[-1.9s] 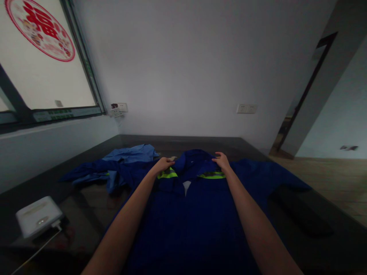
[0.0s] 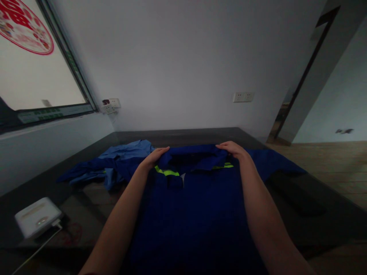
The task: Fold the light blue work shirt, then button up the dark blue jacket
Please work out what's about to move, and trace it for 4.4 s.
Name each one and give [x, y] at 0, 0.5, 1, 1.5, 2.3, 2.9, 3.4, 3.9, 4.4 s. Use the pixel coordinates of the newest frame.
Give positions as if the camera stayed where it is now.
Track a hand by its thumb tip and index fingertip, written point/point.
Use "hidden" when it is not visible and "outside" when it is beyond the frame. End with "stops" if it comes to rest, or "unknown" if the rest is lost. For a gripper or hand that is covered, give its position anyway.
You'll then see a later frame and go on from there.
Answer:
left hand: [170, 148]/[172, 153] [169, 152]/[170, 153] [164, 154]/[167, 147] [166, 151]/[168, 150] [167, 151]/[169, 152] [171, 153]/[174, 152] [178, 156]/[174, 153] [174, 159]/[171, 155] [172, 144]/[174, 143]
right hand: [215, 146]/[216, 150] [217, 150]/[215, 151] [216, 159]/[210, 154] [215, 150]/[218, 146] [210, 150]/[210, 149] [213, 149]/[213, 149] [215, 148]/[216, 147] [212, 158]/[212, 153] [206, 144]/[208, 142]

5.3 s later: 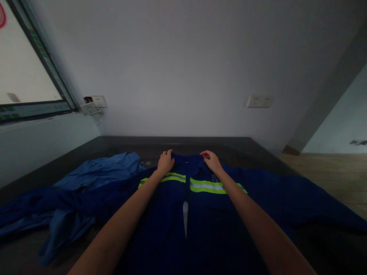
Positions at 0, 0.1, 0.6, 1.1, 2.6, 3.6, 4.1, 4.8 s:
dark blue jacket with reflective stripes: [186, 233] [187, 233] [186, 231] [188, 234] [187, 240] [188, 240] [191, 267] [187, 263]
left hand: [174, 159]/[174, 151] [178, 162]/[180, 156] [178, 172]/[188, 165] [184, 164]/[186, 163] [178, 179]/[183, 173] [182, 192]/[187, 184] [180, 208]/[186, 199] [184, 203]/[183, 201]
right hand: [205, 160]/[201, 156] [205, 161]/[199, 158] [199, 174]/[192, 172] [202, 170]/[196, 170] [194, 182]/[191, 177] [192, 196]/[191, 194] [194, 198]/[193, 195] [190, 205]/[189, 196]

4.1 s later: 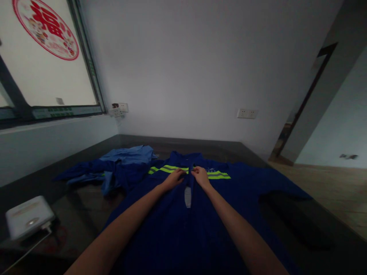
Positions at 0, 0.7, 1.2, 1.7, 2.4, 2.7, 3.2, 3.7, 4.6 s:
left hand: [183, 178]/[187, 173] [185, 176]/[185, 175] [188, 172]/[188, 172] [187, 173]/[187, 173] [187, 174]/[189, 174] [187, 175]/[190, 174] [190, 174]/[190, 174] [186, 174]/[187, 172] [188, 176]/[190, 172]

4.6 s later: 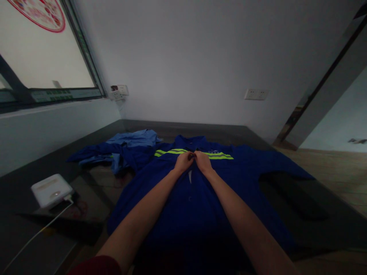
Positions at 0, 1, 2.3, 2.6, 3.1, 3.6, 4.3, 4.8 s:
dark blue jacket with reflective stripes: [190, 190] [190, 190] [188, 180] [190, 178] [189, 181] [189, 170] [190, 172] [192, 172]
left hand: [192, 159]/[194, 155] [191, 157]/[192, 155] [189, 149]/[189, 150] [188, 149]/[189, 147] [166, 184]/[169, 172] [170, 164]/[172, 157] [126, 231]/[138, 212] [97, 220]/[116, 209]
right hand: [195, 155]/[193, 157] [193, 155]/[194, 156] [196, 168]/[196, 161] [196, 164]/[196, 157] [213, 180]/[212, 169] [210, 165]/[209, 158] [268, 219]/[264, 215] [280, 227]/[278, 224]

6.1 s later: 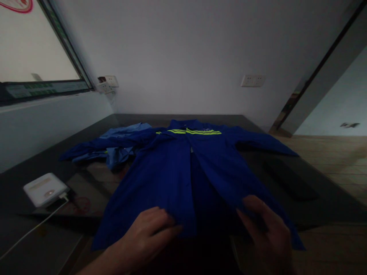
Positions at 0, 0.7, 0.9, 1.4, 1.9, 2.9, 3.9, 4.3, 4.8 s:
left hand: [172, 231]/[181, 229] [185, 170]/[189, 171] [182, 143]/[187, 141] [184, 146]/[186, 140] [188, 149]/[186, 148] [188, 146]/[189, 146] [185, 146]/[187, 144] stops
right hand: [238, 213]/[232, 211] [200, 172]/[198, 174] [188, 149]/[187, 146] [192, 147]/[190, 145] [193, 146]/[191, 143] [191, 143]/[190, 143] [190, 145]/[188, 144] stops

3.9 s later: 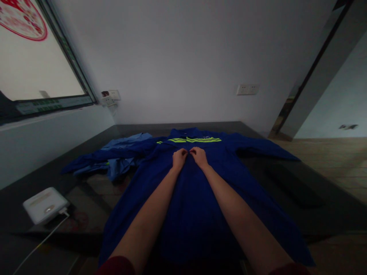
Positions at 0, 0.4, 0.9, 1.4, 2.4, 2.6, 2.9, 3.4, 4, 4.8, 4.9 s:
left hand: [186, 154]/[188, 152] [187, 153]/[188, 152] [187, 153]/[187, 154] [188, 155]/[187, 155] [188, 155]/[187, 154] [187, 155]/[187, 153] [186, 155]/[187, 153] [187, 156]/[187, 152] [186, 161]/[187, 155] [183, 164]/[189, 161] [182, 165]/[187, 162]
right hand: [191, 153]/[189, 152] [190, 153]/[189, 153] [190, 153]/[189, 154] [191, 153]/[189, 153] [190, 153]/[190, 153] [190, 153]/[189, 153] [192, 154]/[191, 151] [192, 154]/[192, 153] [195, 161]/[195, 156] [188, 169]/[189, 164] [189, 171]/[190, 165]

